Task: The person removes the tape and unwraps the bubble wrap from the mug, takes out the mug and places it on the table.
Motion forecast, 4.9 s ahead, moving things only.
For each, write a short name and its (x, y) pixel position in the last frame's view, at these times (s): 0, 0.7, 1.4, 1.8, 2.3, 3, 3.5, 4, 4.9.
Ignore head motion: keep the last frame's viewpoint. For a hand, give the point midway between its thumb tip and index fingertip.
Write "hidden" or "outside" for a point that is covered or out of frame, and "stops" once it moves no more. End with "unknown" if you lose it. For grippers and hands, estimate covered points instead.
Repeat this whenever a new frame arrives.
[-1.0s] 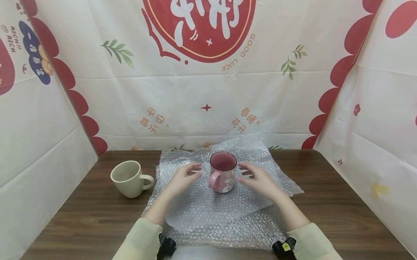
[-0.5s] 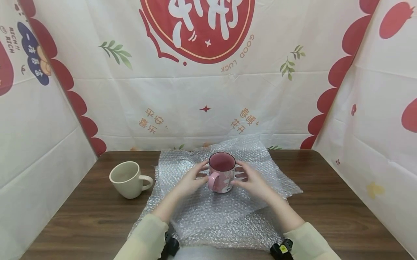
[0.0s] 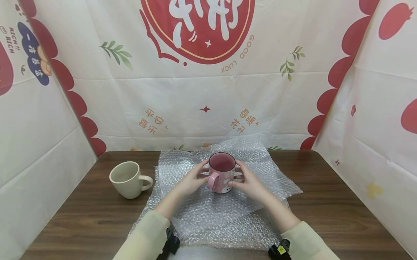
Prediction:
pink patterned mug: (222, 173) (221, 173) (216, 169) (208, 171) (197, 175) (173, 187) (157, 195) (138, 206) (113, 215)
left hand: (217, 168) (216, 167) (211, 164) (203, 165) (192, 170) (167, 182) (149, 191) (129, 202) (105, 211)
right hand: (236, 172) (235, 170) (230, 167) (222, 169) (212, 174) (191, 184) (175, 193) (156, 203) (131, 212)

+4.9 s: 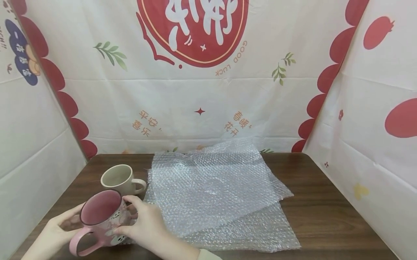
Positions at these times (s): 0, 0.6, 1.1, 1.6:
pink patterned mug: (105, 218) (95, 220) stops
left hand: (96, 215) (83, 219) stops
right hand: (124, 214) (113, 215) stops

